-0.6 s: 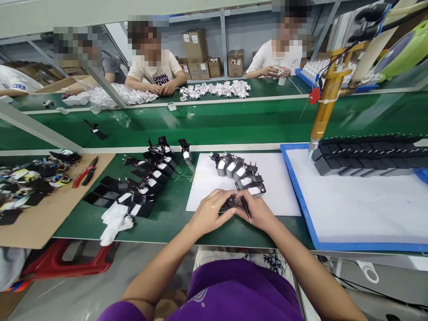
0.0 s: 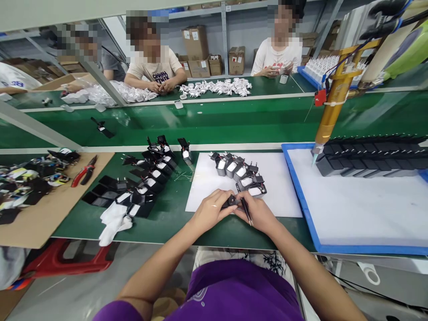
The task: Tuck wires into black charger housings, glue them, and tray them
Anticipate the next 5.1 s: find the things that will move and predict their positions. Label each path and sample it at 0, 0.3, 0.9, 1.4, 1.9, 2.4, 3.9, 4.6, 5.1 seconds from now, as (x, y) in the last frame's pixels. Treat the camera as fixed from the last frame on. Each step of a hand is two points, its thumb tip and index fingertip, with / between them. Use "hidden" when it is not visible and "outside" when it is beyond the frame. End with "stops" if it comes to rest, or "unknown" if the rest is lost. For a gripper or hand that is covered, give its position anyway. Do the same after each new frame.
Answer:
black tweezers: (245, 206) (245, 206) (242, 209) (242, 207) (258, 202) (275, 185) (269, 221) (270, 214) (290, 205)
black charger housing: (232, 202) (233, 202) (233, 203) (228, 203) (218, 187) stops
black charger housing: (255, 190) (255, 190) (255, 190) (255, 190) (255, 190) (255, 190) (242, 209) (243, 210) (246, 203)
left hand: (236, 207)/(236, 195) (237, 207)/(233, 195) (235, 206)/(233, 193) (223, 213)/(228, 199) (216, 197)/(217, 188) (224, 203)/(219, 194) (251, 220)/(251, 202) (251, 221)/(250, 203) (256, 216)/(255, 190)
right hand: (235, 208)/(236, 201) (235, 209)/(236, 201) (236, 209)/(234, 202) (233, 210)/(233, 202) (248, 200)/(248, 196) (259, 198)/(267, 180) (254, 218)/(248, 218) (259, 212)/(256, 213) (279, 202)/(277, 202)

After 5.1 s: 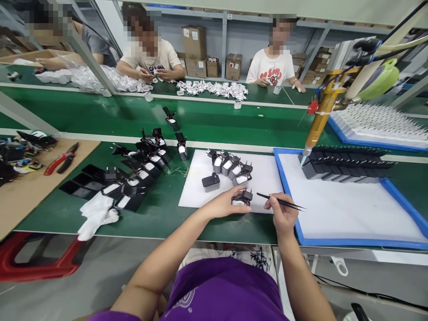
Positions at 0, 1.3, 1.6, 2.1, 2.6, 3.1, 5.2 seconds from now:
black tweezers: (280, 202) (259, 199) (258, 199) (258, 199) (264, 195) (261, 191) (258, 189)
black charger housing: (211, 183) (211, 183) (211, 183) (211, 183) (211, 183) (212, 183) (377, 182)
black charger housing: (240, 200) (246, 205) (245, 205) (246, 205) (232, 203) (215, 193) (384, 187)
left hand: (250, 212)/(249, 188) (250, 214)/(252, 200) (251, 214)/(252, 201) (247, 214)/(247, 200) (236, 208)/(234, 191) (221, 200)/(212, 175) (201, 199)/(196, 183)
right hand: (271, 199)/(269, 199) (254, 198)/(247, 193) (254, 198)/(247, 193) (254, 199)/(247, 193) (258, 195)/(254, 191) (266, 196)/(260, 184) (376, 177)/(413, 171)

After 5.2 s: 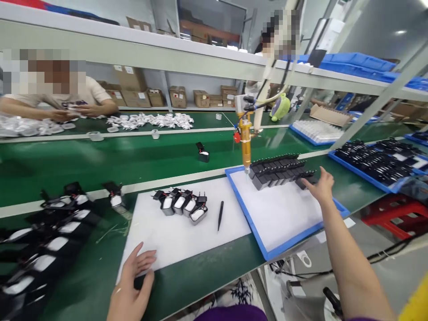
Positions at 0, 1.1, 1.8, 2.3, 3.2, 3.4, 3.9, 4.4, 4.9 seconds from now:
black tweezers: (221, 215) (221, 215) (221, 215) (221, 215) (223, 224) (223, 224) (223, 224) (223, 225) (208, 236)
black charger housing: (198, 215) (198, 215) (198, 215) (198, 215) (198, 215) (198, 215) (198, 215) (201, 217) (182, 249)
black charger housing: (203, 154) (187, 169) (197, 198) (198, 199) hidden hidden hidden hidden hidden
black charger housing: outside outside outside outside (137, 197) (121, 207) (117, 211) stops
left hand: (153, 266)/(143, 244) (146, 277)/(149, 255) (149, 273)/(152, 253) (186, 224)/(186, 210) (151, 193)/(140, 159) (133, 211)/(132, 176) (163, 225)/(158, 208) (202, 225)/(198, 214) (184, 261)/(183, 238)
right hand: (302, 178)/(318, 168) (187, 169)/(191, 167) (208, 193)/(206, 193) (230, 217)/(219, 219) (226, 217)/(220, 220) (228, 216)/(220, 220) (230, 215)/(220, 219) (228, 218)/(223, 221) (196, 246)/(197, 244)

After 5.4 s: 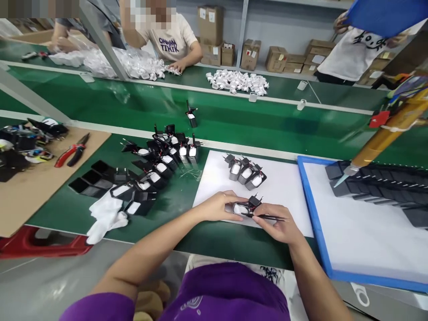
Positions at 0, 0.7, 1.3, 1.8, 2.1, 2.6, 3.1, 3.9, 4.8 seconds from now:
black tweezers: (267, 217) (267, 222) (267, 213) (290, 199) (290, 198) (290, 196) (289, 196) (296, 160) hidden
black charger housing: (241, 210) (241, 210) (240, 210) (241, 207) (246, 202) (247, 205) (246, 207) (245, 207) (247, 211)
black charger housing: (192, 118) (192, 118) (192, 118) (192, 118) (192, 118) (192, 118) (192, 118) (192, 118) (216, 136)
left hand: (243, 223)/(249, 201) (242, 222)/(250, 203) (241, 221)/(249, 204) (248, 218)/(252, 194) (258, 211)/(261, 198) (247, 210)/(262, 191) (255, 218)/(255, 205) (249, 217)/(252, 203) (245, 224)/(255, 201)
right hand: (255, 219)/(254, 220) (254, 219)/(249, 221) (254, 214)/(250, 212) (278, 196)/(280, 197) (278, 195)/(280, 195) (277, 193)/(278, 194) (276, 193)/(275, 193) (287, 154)/(279, 151) (223, 139)/(227, 134)

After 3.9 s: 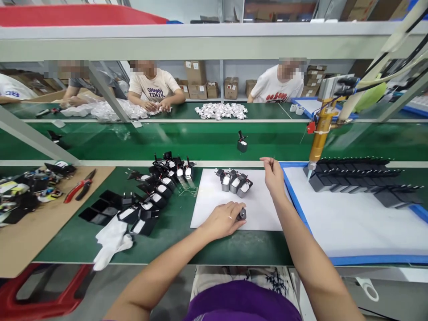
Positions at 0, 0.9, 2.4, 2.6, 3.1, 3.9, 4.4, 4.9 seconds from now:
black tweezers: (273, 165) hidden (243, 158) (260, 169) (265, 186) (261, 214) (261, 219) (260, 220)
black charger housing: (240, 214) (243, 217) (211, 187) stops
black charger housing: (244, 188) (244, 188) (244, 188) (244, 188) (245, 187) (238, 212) stops
black charger housing: (242, 144) (211, 156) (188, 169) stops
left hand: (244, 221)/(245, 208) (242, 229)/(247, 206) (213, 191)/(209, 177) (219, 191)/(209, 174) (245, 193)/(243, 184) (242, 224)/(244, 208) stops
right hand: (265, 162)/(260, 161) (214, 158)/(218, 153) (238, 161)/(238, 162) (255, 169)/(253, 169) (262, 182)/(257, 179) (252, 216)/(248, 216) (250, 221)/(246, 220) (251, 221)/(244, 219)

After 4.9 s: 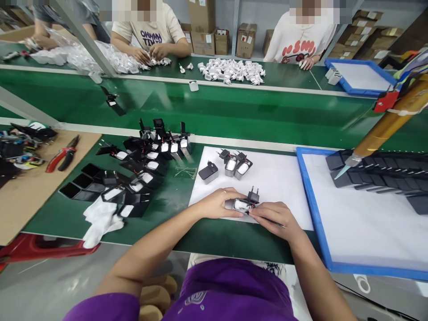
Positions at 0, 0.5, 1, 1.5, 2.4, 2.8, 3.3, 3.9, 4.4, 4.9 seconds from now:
black tweezers: (267, 218) (268, 214) (295, 201) (294, 197) (292, 196) (293, 196) (294, 196) (289, 194) (286, 195) (283, 197)
black charger housing: (240, 206) (240, 207) (241, 205) (247, 199) (246, 206) (246, 206) (247, 207) (215, 184) (214, 189) (214, 188)
left hand: (243, 218)/(249, 200) (243, 219)/(249, 201) (244, 221)/(251, 192) (252, 206)/(257, 194) (255, 215)/(255, 203) (255, 219)/(253, 202) (249, 218)/(252, 203) (222, 192)/(215, 171) (221, 187)/(209, 160) (214, 172)/(218, 165)
right hand: (256, 217)/(248, 215) (254, 211)/(249, 211) (290, 196)/(289, 200) (289, 192)/(287, 195) (285, 190)/(283, 195) (287, 190)/(285, 195) (287, 189)/(286, 194) (282, 187)/(280, 190) (278, 190)/(277, 193) (275, 192)/(274, 195)

